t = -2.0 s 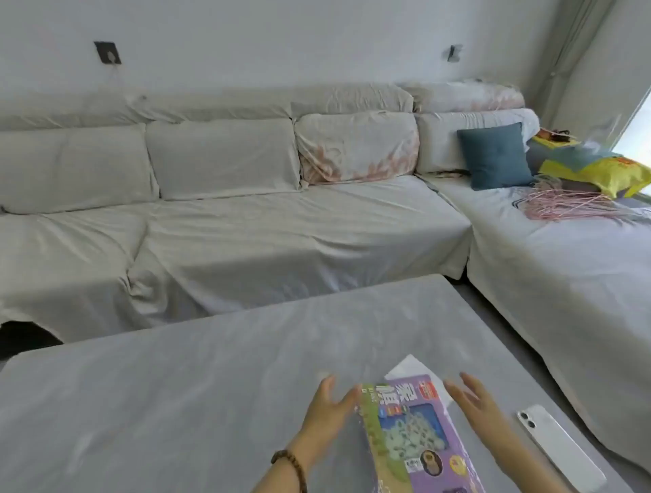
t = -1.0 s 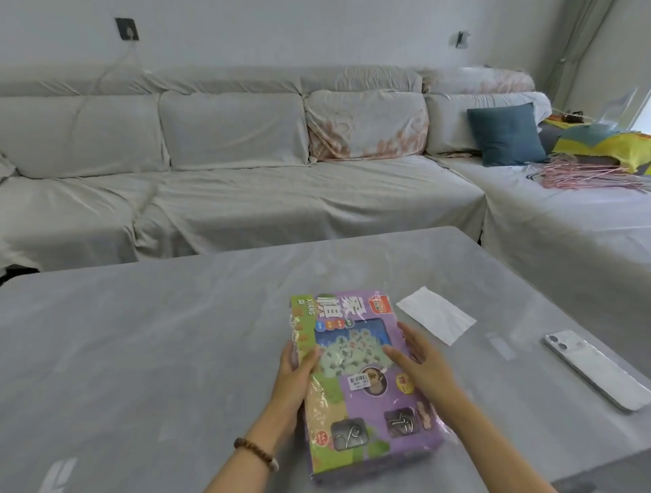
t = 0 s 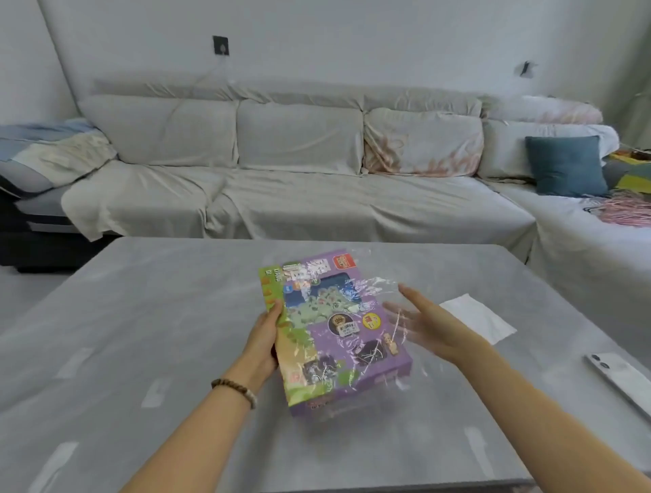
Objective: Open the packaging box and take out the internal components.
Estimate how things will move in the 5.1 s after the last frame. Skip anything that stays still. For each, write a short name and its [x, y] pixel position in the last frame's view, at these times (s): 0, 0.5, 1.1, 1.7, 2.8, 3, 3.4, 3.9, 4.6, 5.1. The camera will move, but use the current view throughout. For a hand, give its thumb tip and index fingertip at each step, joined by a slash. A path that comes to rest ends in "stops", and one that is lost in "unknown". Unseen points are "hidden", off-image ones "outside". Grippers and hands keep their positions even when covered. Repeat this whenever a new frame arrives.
purple chess packaging box: [333, 328] [397, 281] [379, 289] [377, 300] [301, 351] [302, 353] [303, 354] [305, 352] [313, 349] [314, 349]
clear plastic wrapper: [348, 333] [448, 272] [502, 304] stops
clear plastic insert tray: hidden hidden hidden hidden hidden hidden hidden [405, 358] [429, 358] [433, 362]
blue chess piece case with clear lid: [322, 300] [385, 260] [371, 269] [363, 280] [293, 338] [294, 340] [295, 341] [347, 347] [400, 353] [412, 354]
metal ring puzzle: [368, 353] [428, 298] [402, 308] [406, 308] [351, 324] [352, 330] [352, 331] [401, 338] [433, 339] [458, 348]
metal figure-eight puzzle: [319, 370] [386, 313] [367, 318] [374, 327] [351, 357] [352, 364] [352, 366] [406, 371] [444, 384] [472, 393]
left hand: [283, 300]/[297, 306] [353, 262]/[365, 266] [343, 269]/[353, 274] [337, 285]/[347, 288] [310, 377]/[287, 325] [311, 382]/[288, 328] [312, 381]/[288, 327] [315, 379]/[290, 327] [341, 381]/[314, 325] [283, 348]/[237, 349]
right hand: [397, 287]/[387, 293] [482, 278]/[468, 283] [487, 301]/[499, 284] [446, 310]/[443, 301] [357, 349]/[353, 350] [359, 357]/[363, 354] [371, 337]/[367, 351] [416, 340]/[419, 354] [421, 361]/[406, 333] [376, 352]/[381, 331]

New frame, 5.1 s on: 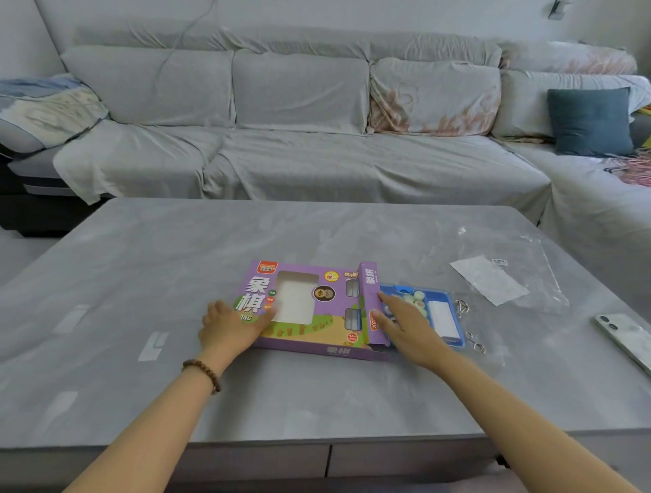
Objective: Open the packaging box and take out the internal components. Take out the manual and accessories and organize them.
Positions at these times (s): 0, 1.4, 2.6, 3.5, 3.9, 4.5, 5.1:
purple chess packaging box: [308, 308] [334, 214] [418, 221] stops
blue chess piece case with clear lid: [419, 315] [419, 315] [419, 315] [389, 330] [392, 334] [394, 301] [356, 265]
white chessboard sheet with red grid: [442, 318] [442, 318] [442, 318] [442, 318] [429, 346] [432, 320] [356, 292]
left hand: [276, 307]/[231, 308] [350, 234]/[321, 231] [398, 250]/[376, 237] [375, 315]/[353, 284] [379, 317]/[348, 278] [366, 297]/[337, 266] [342, 263]/[332, 262]
right hand: [372, 310]/[378, 291] [385, 241]/[385, 240] [462, 246]/[471, 234] [384, 300]/[385, 291] [377, 303]/[390, 296] [398, 266]/[399, 255] [385, 258]/[384, 252]

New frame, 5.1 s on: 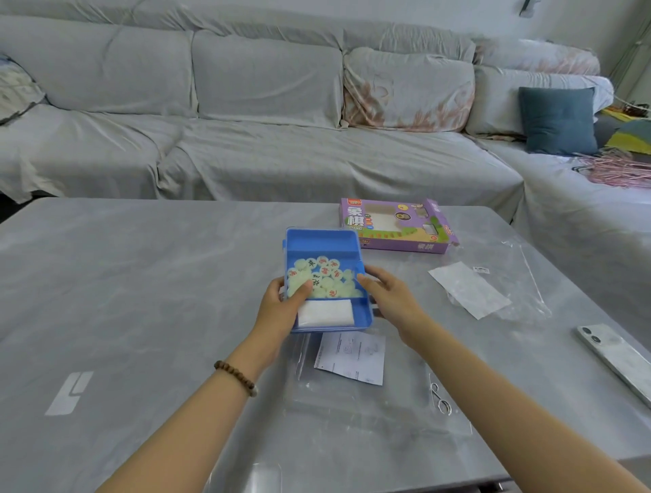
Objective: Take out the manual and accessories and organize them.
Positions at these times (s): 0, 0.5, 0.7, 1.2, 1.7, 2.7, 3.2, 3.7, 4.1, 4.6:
blue chess piece case with clear lid: [325, 281] [256, 297] [265, 302] [260, 305] stops
small white paper manual: [352, 356] [352, 356] [352, 356] [354, 358] [372, 291] [368, 261] stops
metal ring puzzle: [435, 340] [435, 340] [435, 340] [435, 340] [435, 340] [435, 340] [435, 346] [437, 351] [442, 302] [406, 264]
white chessboard sheet with red grid: [325, 313] [254, 321] [265, 325] [253, 331] stops
left hand: [309, 280]/[298, 277] [238, 289]/[235, 282] [244, 293]/[240, 290] [335, 325]/[325, 293] [352, 290]/[349, 290] [389, 279]/[385, 274] [412, 357]/[394, 314] [408, 355]/[393, 314] [399, 302]/[384, 284] [382, 269]/[383, 266]
right hand: [359, 273]/[358, 265] [348, 311]/[340, 304] [343, 315]/[339, 304] [359, 370]/[372, 330] [386, 307]/[388, 298] [424, 274]/[421, 276] [435, 342]/[431, 343] [434, 355]/[431, 355] [439, 295]/[436, 302] [402, 259]/[408, 263]

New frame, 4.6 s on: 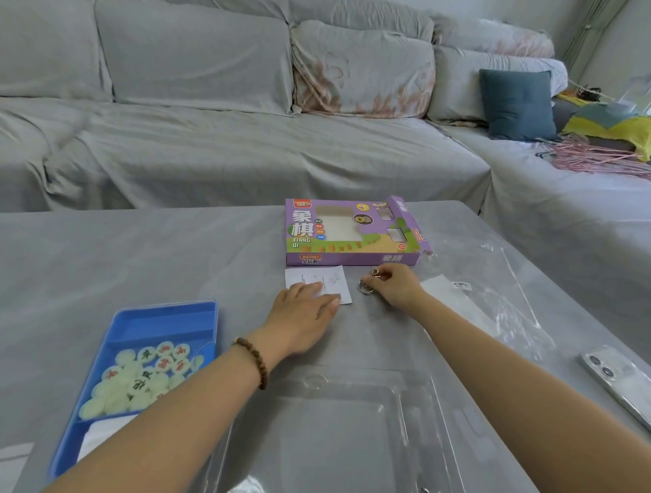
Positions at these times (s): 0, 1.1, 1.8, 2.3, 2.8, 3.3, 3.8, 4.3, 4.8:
clear plastic insert tray: [331, 437] [331, 437] [331, 437] [347, 444] [372, 335] [454, 304] [481, 306] [499, 318] [499, 318]
blue chess piece case with clear lid: [140, 381] [140, 381] [140, 381] [140, 381] [140, 381] [140, 381] [140, 381] [140, 381] [133, 470]
metal figure-eight puzzle: hidden outside [391, 313] [382, 305] stops
left hand: [335, 299]/[339, 291] outside/[367, 442] [324, 400]/[315, 357] [327, 362]/[319, 359] [312, 271]/[276, 236] [402, 300]/[374, 278] [429, 302]/[393, 283] [241, 360]/[194, 314] outside/[157, 397]
right hand: [363, 277]/[371, 282] outside [396, 323]/[392, 315] [420, 309]/[411, 302] [462, 310]/[452, 297] [536, 294]/[530, 296] [537, 303]/[544, 293] [368, 340]/[372, 305] [195, 450]/[202, 392]

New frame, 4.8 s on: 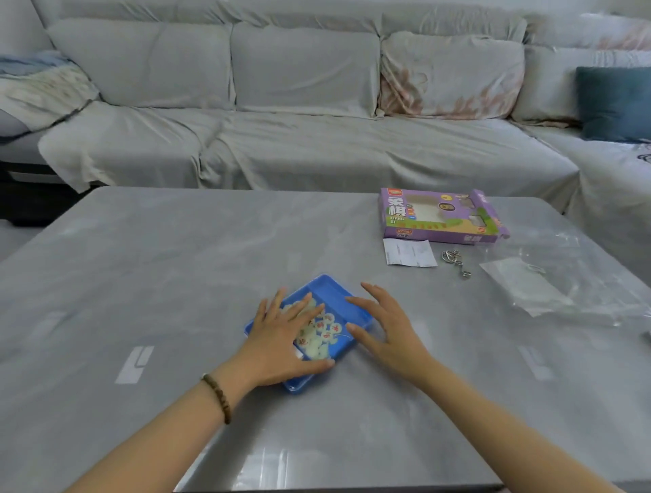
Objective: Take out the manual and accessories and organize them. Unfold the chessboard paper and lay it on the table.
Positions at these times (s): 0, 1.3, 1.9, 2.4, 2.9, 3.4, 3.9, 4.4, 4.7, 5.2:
blue chess piece case with clear lid: [310, 331] [319, 325] [324, 331] [327, 339] [328, 335] [325, 334] [273, 316] [198, 302] stops
white chessboard sheet with red grid: [295, 318] [295, 318] [295, 318] [295, 318] [329, 349] [381, 314] [369, 317] [321, 317] [313, 294] [315, 334]
left hand: [335, 362]/[319, 297] [323, 334]/[304, 294] [377, 380]/[311, 304] [294, 300]/[285, 263] [229, 322]/[206, 312] [300, 335]/[296, 308] [250, 327]/[244, 297] [254, 290]/[255, 282] [271, 272]/[282, 283] [297, 236]/[296, 248]
right hand: [347, 326]/[347, 297] [351, 319]/[359, 318] [369, 327]/[375, 349] [373, 327]/[375, 311] [330, 351]/[335, 338] [399, 273]/[390, 278] [374, 274]/[371, 279] [326, 264]/[323, 284] [346, 258]/[333, 275] [310, 266]/[301, 244]

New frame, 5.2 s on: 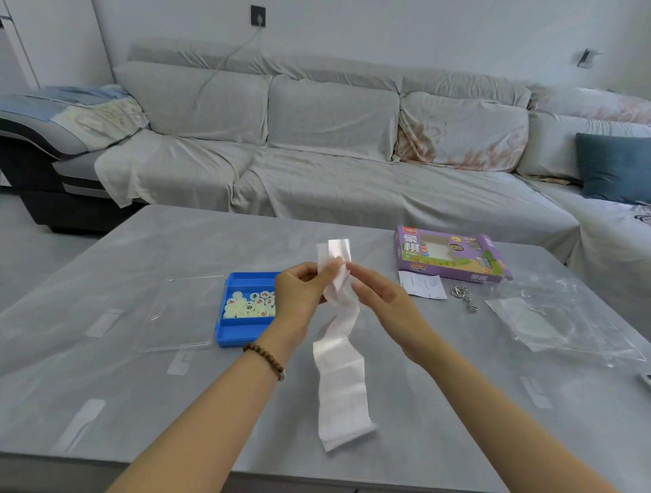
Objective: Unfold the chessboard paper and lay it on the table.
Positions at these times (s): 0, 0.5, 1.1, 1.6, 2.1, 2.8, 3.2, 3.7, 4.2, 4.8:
blue chess piece case with clear lid: [251, 307] [251, 307] [251, 307] [251, 307] [251, 307] [254, 306] [209, 302] stops
white chessboard sheet with red grid: [341, 346] [355, 336] [349, 337] [344, 327] [372, 361] [369, 354] [334, 340] [317, 333] stops
left hand: [340, 258]/[337, 269] [323, 247]/[332, 265] [345, 272]/[353, 260] [333, 254]/[338, 271] [309, 271]/[303, 288] [297, 300]/[290, 279] [249, 298]/[242, 274] [294, 317]/[292, 290] [299, 323]/[292, 297] [282, 300]/[280, 278]
right hand: [350, 283]/[342, 266] [360, 272]/[345, 274] [372, 270]/[370, 272] [393, 253]/[383, 255] [446, 289]/[443, 299] [335, 328]/[333, 305] [297, 321]/[298, 296] [305, 296]/[308, 279] [350, 304]/[354, 284] [326, 303]/[329, 283]

